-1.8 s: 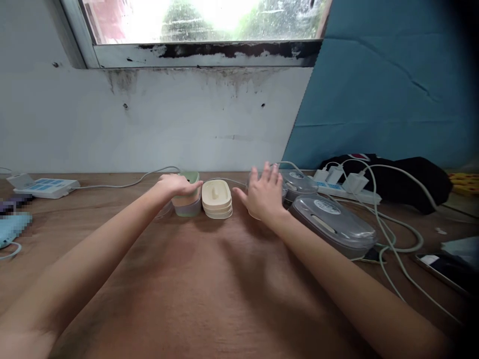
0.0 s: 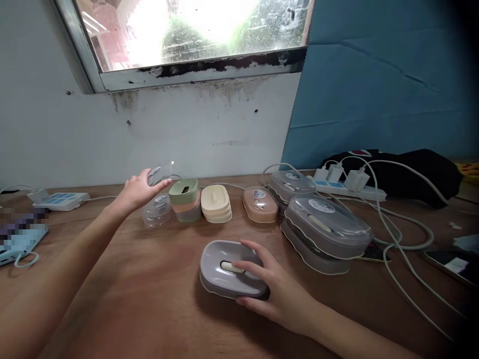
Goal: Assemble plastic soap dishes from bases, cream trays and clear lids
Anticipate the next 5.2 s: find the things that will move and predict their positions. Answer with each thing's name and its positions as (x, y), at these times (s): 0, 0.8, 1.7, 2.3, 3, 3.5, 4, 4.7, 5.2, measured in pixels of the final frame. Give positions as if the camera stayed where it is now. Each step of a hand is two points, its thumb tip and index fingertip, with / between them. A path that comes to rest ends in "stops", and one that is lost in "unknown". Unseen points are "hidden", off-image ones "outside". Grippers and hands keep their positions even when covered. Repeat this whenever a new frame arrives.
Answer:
clear plastic lid: (161, 175) (159, 202) (154, 206) (154, 206) (154, 206) (154, 206) (154, 206) hidden hidden
gray soap dish base: (233, 269) (233, 267) (183, 180) (186, 183) (185, 185) (177, 188) stops
cream tray: (227, 295) (225, 293) (237, 274) (214, 192) stops
clear plastic lid: (260, 198) (260, 198) (260, 198) (260, 198) (251, 194) (238, 239) (219, 217) (155, 200) (153, 200)
pink soap dish base: (260, 207) (260, 207) (260, 207) (260, 207) (250, 203) (235, 252) (238, 259) (233, 260) (232, 261)
left hand: (169, 180)/(149, 171) (168, 215)/(155, 193) (195, 181)/(182, 182) (202, 182)/(183, 185) (203, 170)/(188, 173) (231, 250)/(248, 220) (210, 244)/(215, 197) (165, 200)/(156, 202) (165, 208)/(156, 196)
right hand: (241, 301)/(231, 268) (241, 291)/(233, 263) (258, 305)/(228, 267) (204, 194)/(219, 188) (244, 201)/(256, 192) (244, 267)/(239, 235) (249, 281)/(258, 227) (245, 282)/(235, 249) (246, 282)/(234, 249)

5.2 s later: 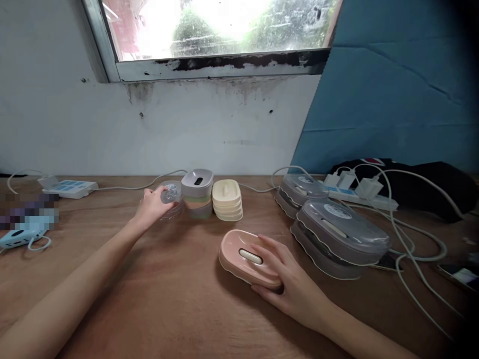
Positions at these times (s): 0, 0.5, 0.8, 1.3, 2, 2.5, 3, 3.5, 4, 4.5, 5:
pink soap dish base: (250, 259) (240, 255) (243, 253) (211, 160) (199, 235) (200, 234) (199, 171) (200, 175) stops
cream tray: (238, 276) (237, 279) (242, 279) (238, 257) (233, 183) (225, 186) stops
clear plastic lid: (343, 222) (343, 222) (343, 222) (343, 222) (343, 222) (343, 222) (343, 222) (314, 225) (249, 234) (163, 182) (163, 185)
gray soap dish base: (341, 233) (341, 233) (341, 233) (341, 233) (341, 233) (341, 233) (341, 233) (311, 236) (249, 266) stops
left hand: (177, 202)/(168, 189) (224, 256)/(231, 218) (228, 276)/(246, 229) (217, 178)/(201, 155) (207, 257)/(196, 224) (208, 254)/(198, 220) (218, 179)/(195, 169) (253, 209)/(241, 173) (240, 261)/(244, 215) (172, 185)/(149, 174) unknown
right hand: (259, 281)/(248, 248) (248, 285)/(247, 233) (248, 282)/(257, 220) (248, 287)/(243, 237) (222, 191)/(244, 179) (216, 201)/(231, 190) (244, 222)/(254, 198) (315, 250)/(320, 216) (264, 294)/(266, 229) (261, 295)/(248, 260) (261, 293)/(247, 265)

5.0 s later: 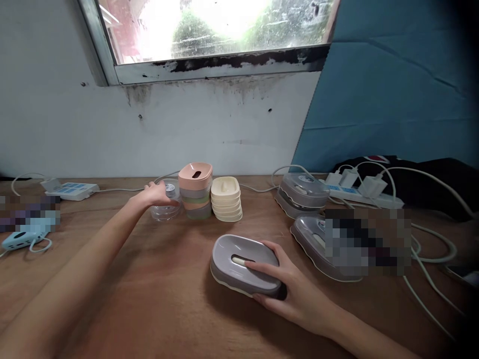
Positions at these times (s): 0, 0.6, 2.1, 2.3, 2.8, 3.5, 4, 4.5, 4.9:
pink soap dish base: (195, 176) (195, 176) (195, 176) (196, 177) (199, 180) (200, 183) (204, 185) (211, 174) (236, 216)
gray soap dish base: (245, 264) (246, 268) (195, 165) (195, 166) (197, 168) (196, 169) (200, 170) (207, 158) (232, 201)
cream tray: (236, 288) (243, 298) (220, 182) (219, 182) (227, 182) (254, 182) (258, 182) (260, 182) (268, 182)
stack of cream trays: (227, 204) (227, 204) (227, 204) (226, 203) (232, 199) (256, 201) (256, 200) (257, 200) (264, 200)
right hand: (258, 295)/(244, 266) (258, 297)/(250, 250) (211, 195)/(228, 177) (214, 206)/(241, 179) (222, 209)/(248, 190) (246, 212)/(269, 194) (247, 211)/(272, 193) (248, 211)/(272, 194) (253, 210)/(277, 195)

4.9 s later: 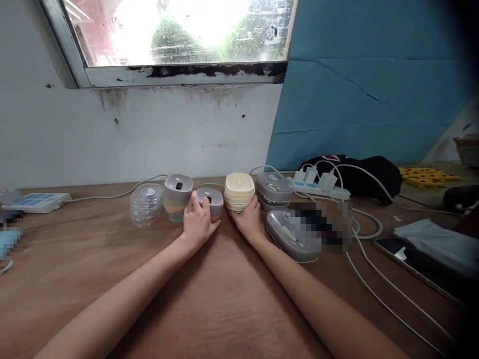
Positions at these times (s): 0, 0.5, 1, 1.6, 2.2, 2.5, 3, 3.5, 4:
clear plastic lid: (274, 183) (274, 183) (279, 175) (224, 250) (147, 191) stops
gray soap dish base: (273, 191) (273, 191) (279, 184) (225, 260) (226, 256) (226, 256) (224, 256) (225, 252) (180, 177)
cream tray: hidden hidden hidden hidden (214, 275) (214, 274) (213, 275) (219, 275) (218, 260)
left hand: (216, 221)/(205, 202) (210, 217)/(214, 199) (217, 240)/(224, 222) (214, 279)/(220, 228) (155, 191)/(140, 183) (153, 193)/(141, 186) (160, 198)/(147, 186) (208, 269)/(223, 225) (193, 178)/(174, 172)
right hand: (231, 208)/(251, 193) (231, 209)/(249, 191) (268, 179)/(288, 168) (233, 280)/(219, 228) (231, 283)/(224, 262) (230, 285)/(224, 261) (231, 286)/(219, 260) (229, 270)/(222, 230) (231, 292)/(214, 244)

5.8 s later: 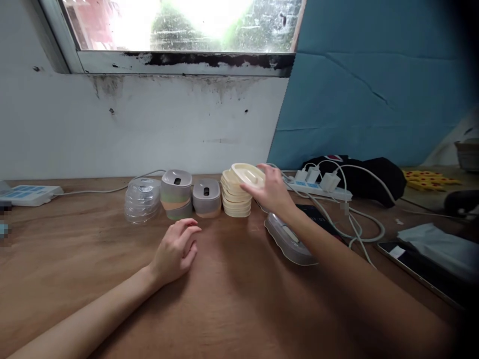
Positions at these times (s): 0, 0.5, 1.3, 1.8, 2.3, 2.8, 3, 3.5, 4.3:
cream tray: (249, 176) (234, 178) stops
clear plastic lid: (271, 194) (271, 194) (259, 205) (218, 253) (135, 163) (145, 184) stops
gray soap dish base: (270, 201) (270, 201) (254, 214) (218, 261) (213, 256) (213, 256) (214, 256) (216, 258) (211, 236)
cream tray: hidden hidden hidden (215, 285) (205, 279) (206, 280) (206, 280) (213, 281) (221, 257)
left hand: (193, 243)/(202, 234) (196, 249)/(207, 243) (203, 246)/(200, 216) (206, 283)/(216, 225) (150, 172)/(124, 163) (158, 198)/(149, 179) (155, 203)/(149, 178) (205, 282)/(220, 228) (212, 251)/(214, 226)
right hand: (240, 187)/(254, 169) (225, 185)/(238, 169) (261, 229)/(254, 190) (225, 286)/(229, 219) (219, 284)/(213, 258) (219, 285)/(213, 258) (220, 284)/(213, 258) (222, 287)/(211, 243) (232, 258)/(228, 219)

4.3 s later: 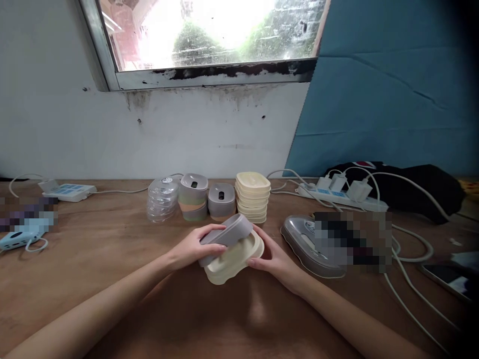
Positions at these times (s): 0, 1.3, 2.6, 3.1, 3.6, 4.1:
cream tray: (253, 182) (253, 182) (253, 182) (253, 182) (249, 183) (278, 199)
gray soap dish base: (225, 237) (223, 189) stops
cream tray: (235, 258) (224, 263) (249, 174) (249, 176) (249, 176) (277, 191)
left hand: (226, 251)/(228, 228) (232, 205)/(222, 196) (200, 242)/(209, 242) stops
right hand: (246, 260)/(243, 222) (238, 285)/(230, 244) (239, 180)/(259, 175) (240, 187)/(255, 180) (240, 191)/(255, 177) (278, 199)/(282, 196)

